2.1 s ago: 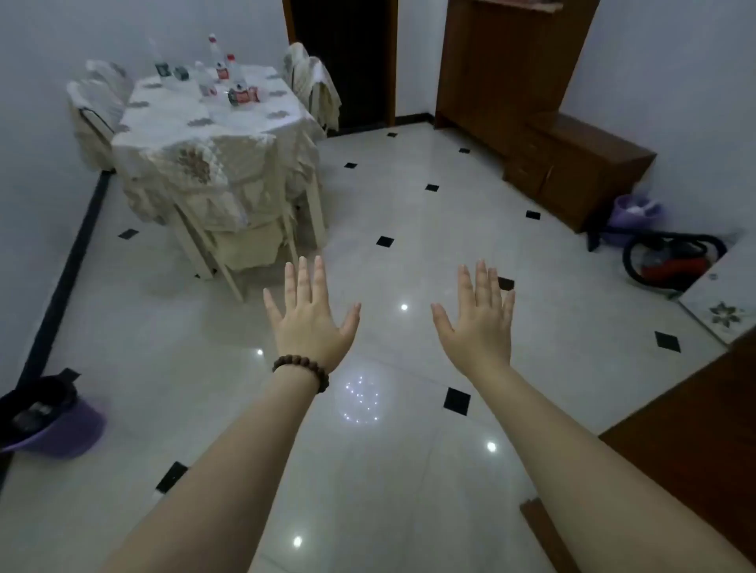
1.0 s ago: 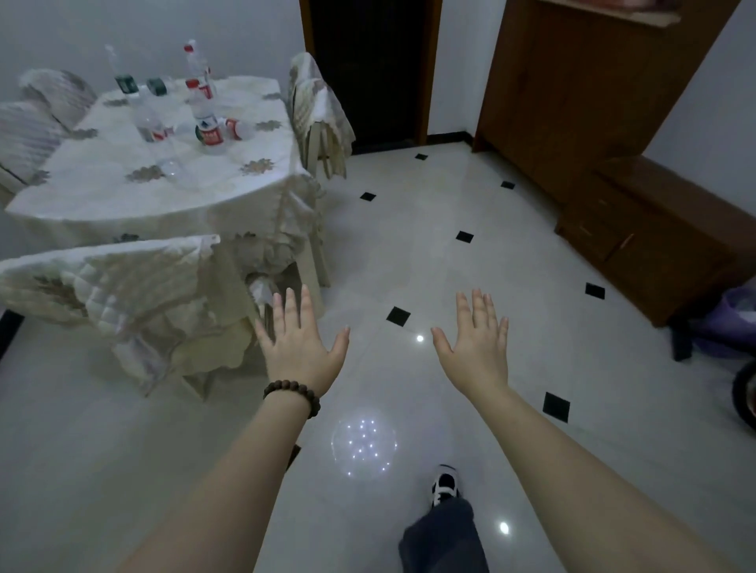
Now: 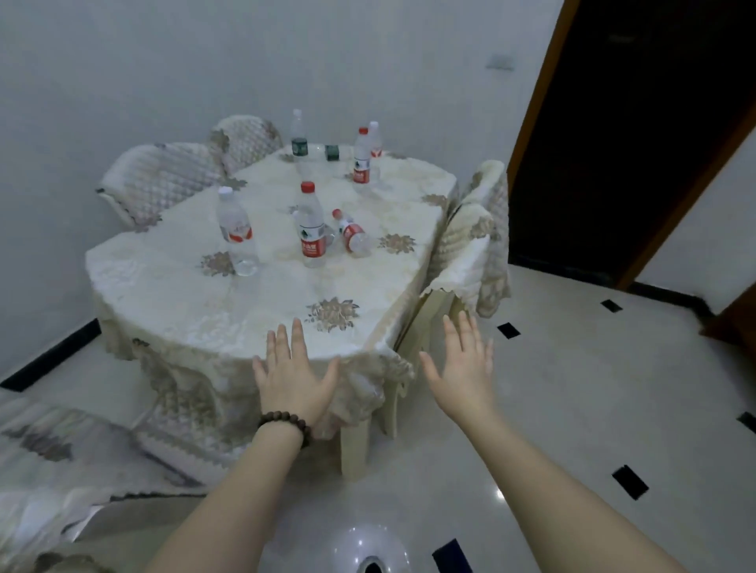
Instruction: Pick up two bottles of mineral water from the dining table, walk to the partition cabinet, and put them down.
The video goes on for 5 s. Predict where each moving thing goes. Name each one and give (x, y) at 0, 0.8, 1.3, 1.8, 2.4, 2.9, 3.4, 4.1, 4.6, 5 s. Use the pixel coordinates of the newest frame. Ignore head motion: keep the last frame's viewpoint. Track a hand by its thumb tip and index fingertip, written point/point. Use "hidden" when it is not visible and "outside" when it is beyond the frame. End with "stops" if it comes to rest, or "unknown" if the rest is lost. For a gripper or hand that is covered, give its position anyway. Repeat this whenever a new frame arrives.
red-capped water bottle with red and white label: (311, 226) (311, 226) (308, 221) (311, 180) (439, 166) (696, 286) hidden hidden hidden hidden
red-capped water bottle with red and white label: (351, 234) (351, 234) (347, 226) (358, 189) (499, 177) outside hidden hidden hidden hidden
left hand: (333, 352)/(292, 318) (330, 232)/(289, 218) (329, 229)/(298, 222) (329, 194)/(311, 186) (448, 184)/(435, 175) (688, 311)/(683, 294) unknown
right hand: (424, 350)/(448, 316) (366, 223)/(373, 205) (338, 222)/(358, 221) (354, 201)/(361, 195) (478, 194)/(498, 185) (740, 357)/outside unknown

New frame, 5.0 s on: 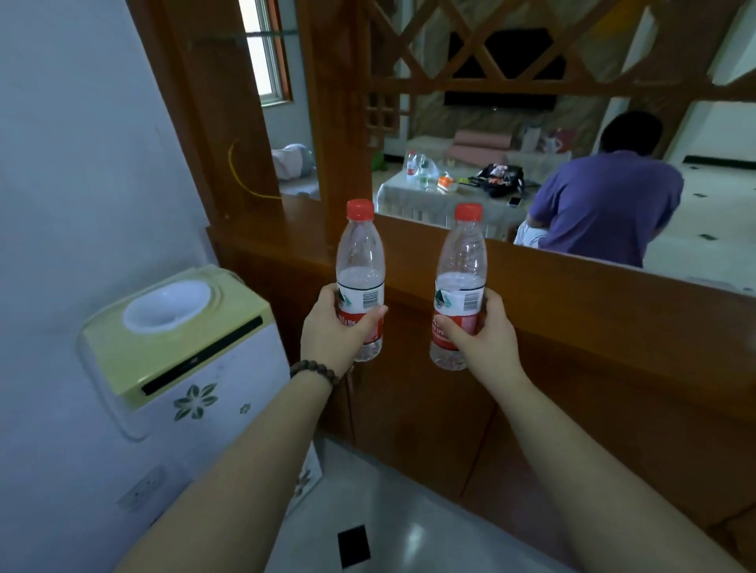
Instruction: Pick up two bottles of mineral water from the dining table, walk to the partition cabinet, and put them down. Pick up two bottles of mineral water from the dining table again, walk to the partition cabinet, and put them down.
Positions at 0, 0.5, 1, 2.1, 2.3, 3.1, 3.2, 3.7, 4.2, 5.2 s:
red-capped water bottle with red and white label: (360, 281) (375, 187) (383, 180) (382, 190) stops
red-capped water bottle with red and white label: (459, 287) (426, 197) (419, 187) stops
left hand: (384, 307)/(353, 285) (388, 209)/(366, 193) (392, 201)/(377, 190) (456, 263)/(453, 233) (537, 338)/(543, 297) unknown
right hand: (437, 316)/(470, 285) (407, 219)/(434, 199) (402, 209)/(421, 192) (480, 266)/(518, 259) (569, 356)/(627, 355) unknown

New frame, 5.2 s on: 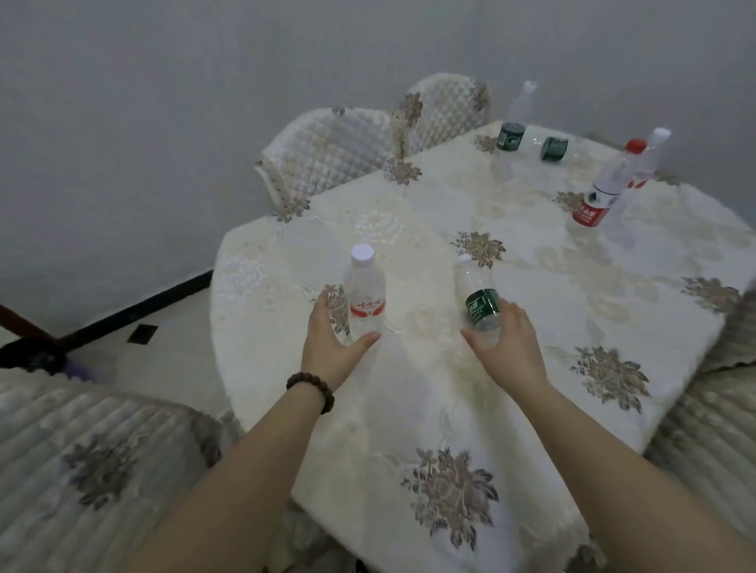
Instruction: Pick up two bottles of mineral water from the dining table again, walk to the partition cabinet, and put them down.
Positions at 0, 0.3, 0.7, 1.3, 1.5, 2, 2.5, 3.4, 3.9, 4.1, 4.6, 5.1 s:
white-capped water bottle with orange-red and white label: (365, 295) (364, 288) (376, 281) (516, 265) (594, 292) outside hidden hidden hidden hidden hidden hidden
white-capped water bottle with green label: (478, 300) (479, 296) (481, 297) (610, 295) (732, 345) outside hidden hidden hidden hidden hidden hidden
left hand: (379, 331)/(326, 291) (380, 321)/(359, 274) (389, 314)/(374, 285) (526, 304)/(503, 281) (600, 338)/(574, 307) outside unknown
right hand: (464, 327)/(503, 299) (462, 306)/(510, 283) (472, 315)/(498, 311) (578, 317)/(617, 305) (677, 361)/(734, 359) outside unknown

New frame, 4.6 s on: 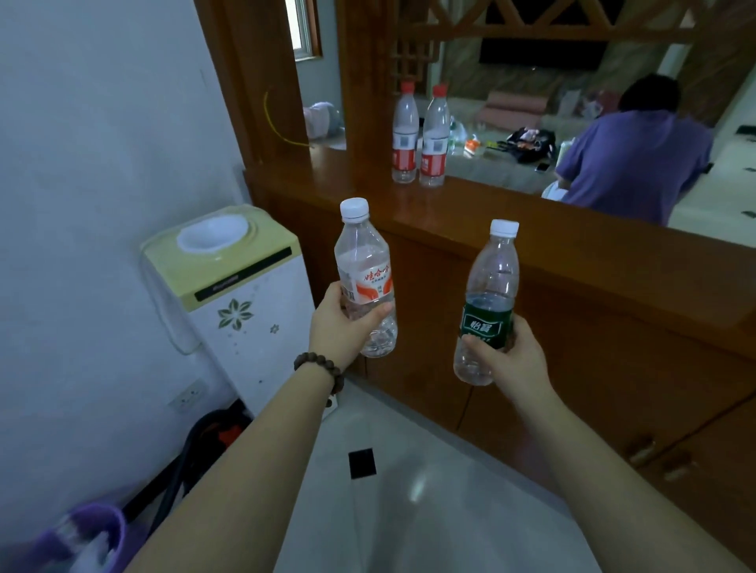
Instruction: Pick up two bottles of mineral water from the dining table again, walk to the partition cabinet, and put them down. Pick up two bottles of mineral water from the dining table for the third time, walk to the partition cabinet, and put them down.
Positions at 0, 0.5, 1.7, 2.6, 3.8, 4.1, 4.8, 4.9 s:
white-capped water bottle with orange-red and white label: (366, 279) (355, 147) (378, 132) (371, 132) hidden hidden hidden hidden
white-capped water bottle with green label: (489, 304) (432, 171) (413, 138) (403, 138) hidden hidden hidden hidden
left hand: (390, 303)/(364, 283) (373, 178)/(352, 163) (390, 161)/(379, 145) (394, 202)/(398, 188) unknown
right hand: (465, 336)/(492, 309) (417, 203)/(444, 188) (399, 172)/(429, 153) (419, 209)/(461, 203) unknown

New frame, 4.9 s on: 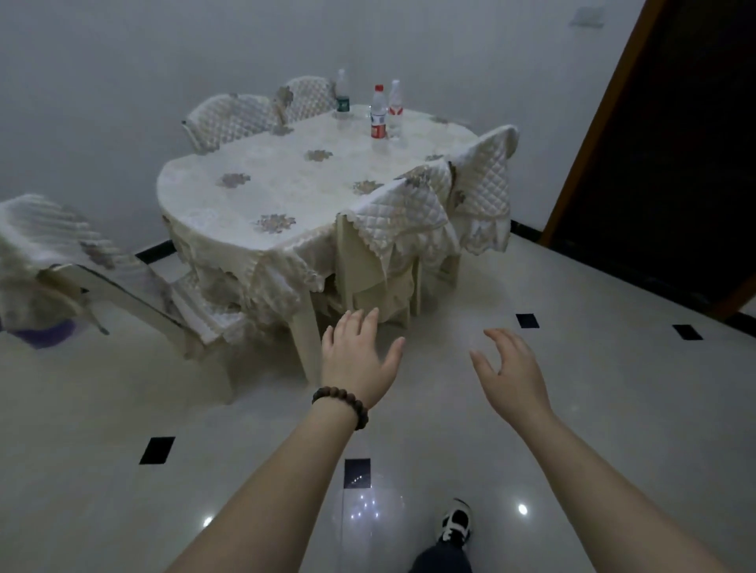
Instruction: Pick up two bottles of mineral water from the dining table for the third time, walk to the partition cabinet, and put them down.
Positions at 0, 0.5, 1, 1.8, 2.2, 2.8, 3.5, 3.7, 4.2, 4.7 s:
red-capped water bottle with red and white label: (378, 115) (378, 115) (378, 115) (378, 115) (378, 115) (381, 112) (371, 112) (368, 114) (412, 125) (537, 279)
white-capped water bottle with orange-red and white label: (396, 109) (396, 109) (396, 109) (396, 109) (396, 109) (397, 107) (389, 106) (380, 105) (390, 107) (456, 225)
left hand: (399, 336)/(373, 307) (470, 195)/(450, 184) (453, 138)/(436, 132) (405, 110)/(387, 111) (396, 110)/(369, 110) (392, 115)/(381, 110) (383, 113)/(371, 112) (381, 115)/(369, 113) (419, 130)/(419, 125) (524, 262)/(541, 285)
right hand: (474, 350)/(486, 332) (526, 204)/(532, 195) (495, 151)/(497, 144) (430, 110)/(427, 106) (406, 106)/(407, 99) (397, 114)/(398, 106) (393, 112)/(389, 105) (387, 112)/(380, 105) (407, 116)/(390, 114) (476, 226)/(445, 224)

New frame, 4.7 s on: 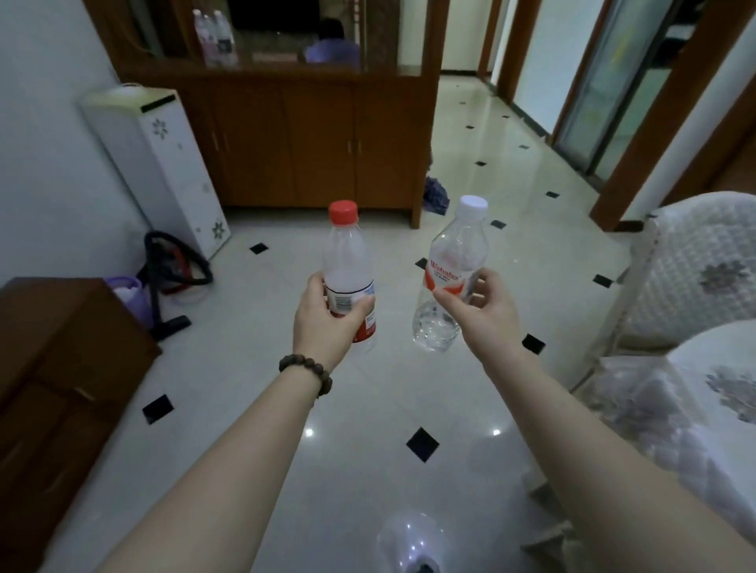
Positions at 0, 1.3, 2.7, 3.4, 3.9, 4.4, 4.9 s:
red-capped water bottle with red and white label: (348, 275) (275, 120) (242, 27) stops
white-capped water bottle with orange-red and white label: (450, 274) (310, 118) (263, 25) (255, 29) stops
left hand: (370, 296)/(343, 276) (286, 130)/(271, 125) (250, 35)/(241, 30) (249, 38)/(241, 32) (250, 42)/(241, 39) (250, 41)/(241, 38) (262, 49)/(249, 43)
right hand: (436, 289)/(458, 270) (306, 126)/(315, 119) (262, 32)/(267, 28) (255, 37)/(260, 34) (256, 41)/(261, 37) (257, 41)/(262, 37) (273, 53)/(278, 49)

